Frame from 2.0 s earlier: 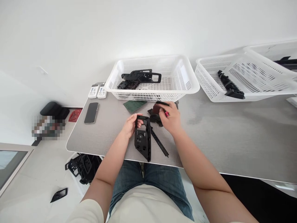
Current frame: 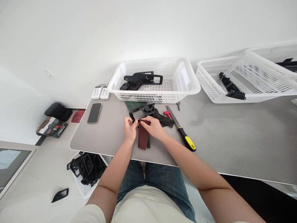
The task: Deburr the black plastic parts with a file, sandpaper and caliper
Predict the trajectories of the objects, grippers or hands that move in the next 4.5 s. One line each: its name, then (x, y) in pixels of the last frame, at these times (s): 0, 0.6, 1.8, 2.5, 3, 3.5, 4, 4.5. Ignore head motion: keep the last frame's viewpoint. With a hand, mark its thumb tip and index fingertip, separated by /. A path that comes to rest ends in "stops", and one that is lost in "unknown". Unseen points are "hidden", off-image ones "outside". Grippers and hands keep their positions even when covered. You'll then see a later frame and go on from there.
black plastic handle bezel part: (142, 112) (139, 113) (132, 117) (131, 117) (136, 117) (137, 117) (133, 116) (132, 115)
folded maroon sandpaper: (144, 134) (146, 132) (143, 134) (147, 128) (149, 138) (150, 137) (150, 131) (151, 131)
left hand: (138, 119)/(131, 121) (136, 118)/(129, 117) (134, 116)/(137, 116) (140, 120)/(141, 119) (142, 124)/(145, 119) (146, 125)/(146, 119) (133, 116)/(133, 118) (132, 114)/(137, 115)
right hand: (142, 122)/(139, 123) (143, 119)/(143, 119) (142, 120)/(141, 120) (145, 121)/(144, 119) (144, 123)/(143, 127) (145, 123)/(143, 126) (150, 115)/(150, 117) (149, 116)/(150, 118)

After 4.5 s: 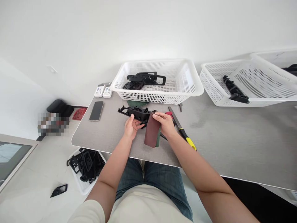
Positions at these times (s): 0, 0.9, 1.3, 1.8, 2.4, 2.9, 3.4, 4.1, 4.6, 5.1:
folded maroon sandpaper: (153, 130) (150, 137) (147, 133) (147, 136) (147, 135) (142, 134) (141, 135) (150, 130) (145, 131) (147, 137)
left hand: (135, 113)/(139, 115) (143, 119)/(143, 119) (142, 119)/(143, 119) (144, 121)/(142, 121) (143, 119)/(140, 117) (137, 115)/(136, 118) (133, 115)/(132, 118) (130, 113)/(133, 115) (139, 118)/(135, 116) (138, 115)/(140, 117)
right hand: (151, 115)/(152, 118) (147, 122)/(145, 126) (147, 121)/(145, 122) (146, 122)/(144, 125) (146, 122)/(143, 125) (141, 125)/(141, 121) (139, 127)/(138, 125) (147, 118)/(150, 118) (145, 124)/(146, 123) (145, 123)/(144, 125)

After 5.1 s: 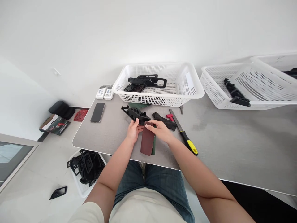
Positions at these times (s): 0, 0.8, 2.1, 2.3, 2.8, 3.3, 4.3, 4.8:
black plastic handle bezel part: (136, 115) (136, 113) (132, 112) (132, 112) (133, 112) (136, 115) (138, 115) (143, 114)
folded maroon sandpaper: (148, 139) (149, 142) (153, 138) (150, 139) (152, 138) (152, 133) (154, 140) (155, 141)
left hand: (139, 117)/(141, 119) (140, 120)/(142, 119) (144, 120)/(146, 120) (145, 122)/(147, 122) (143, 121)/(146, 119) (135, 116)/(138, 117) (146, 121)/(142, 119) (143, 120)/(142, 119)
right hand: (145, 125)/(145, 127) (145, 128)/(143, 131) (149, 123)/(149, 126) (147, 124)/(146, 127) (149, 123)/(148, 126) (152, 121)/(151, 122) (149, 126)/(147, 129) (149, 126)/(147, 127)

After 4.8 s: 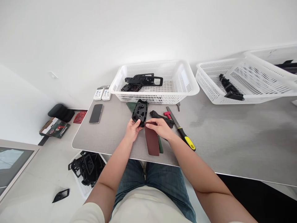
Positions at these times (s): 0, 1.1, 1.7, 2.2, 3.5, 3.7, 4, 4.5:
black plastic handle bezel part: (140, 113) (144, 112) (150, 115) (150, 114) (132, 119) stops
folded maroon sandpaper: (153, 139) (153, 138) (159, 126) (154, 129) (149, 139) (148, 136) (149, 137) (154, 135)
right hand: (147, 125)/(145, 126) (148, 123)/(147, 125) (160, 111)/(160, 113) (158, 114)/(158, 115) (147, 123)/(147, 125) (148, 121)/(148, 122) (147, 122)/(145, 124) (151, 119)/(152, 120)

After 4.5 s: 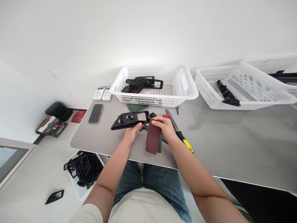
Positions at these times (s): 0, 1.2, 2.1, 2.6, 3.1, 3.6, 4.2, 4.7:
black plastic handle bezel part: (130, 120) (129, 116) (133, 117) (134, 117) (145, 114) (142, 134) (138, 134) (138, 134)
folded maroon sandpaper: (154, 137) (153, 141) (155, 143) (152, 135) (150, 136) (159, 151) (147, 137) (145, 138)
left hand: (141, 123)/(142, 120) (143, 122)/(141, 122) (141, 121)/(138, 121) (145, 125)/(138, 119) (144, 131)/(139, 121) (138, 119)/(139, 121) stops
right hand: (151, 121)/(152, 122) (147, 127)/(147, 130) (148, 127)/(149, 129) (151, 120)/(151, 122) (151, 122)/(152, 123) (147, 134)/(148, 135) (142, 121)/(141, 124) (140, 122)/(141, 126)

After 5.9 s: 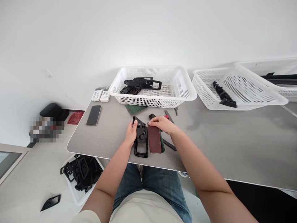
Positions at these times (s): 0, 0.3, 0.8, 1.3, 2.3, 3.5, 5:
black plastic handle bezel part: (141, 137) (141, 137) (138, 137) (138, 134) (143, 134) hidden (140, 125)
folded maroon sandpaper: (155, 139) (155, 141) (150, 141) (157, 111) (161, 116) stops
dark wiping cloth: (152, 116) (152, 116) (152, 116) (152, 116) (155, 127) (143, 142) (139, 133)
left hand: (138, 119)/(138, 125) (138, 119)/(138, 126) (144, 124)/(139, 124) (135, 120)/(133, 121) (133, 117)/(144, 120) unknown
right hand: (145, 125)/(147, 127) (144, 127)/(146, 128) (146, 125)/(148, 126) (164, 114)/(167, 112) (151, 122)/(150, 121) (149, 141)/(139, 139) (139, 131)/(136, 132)

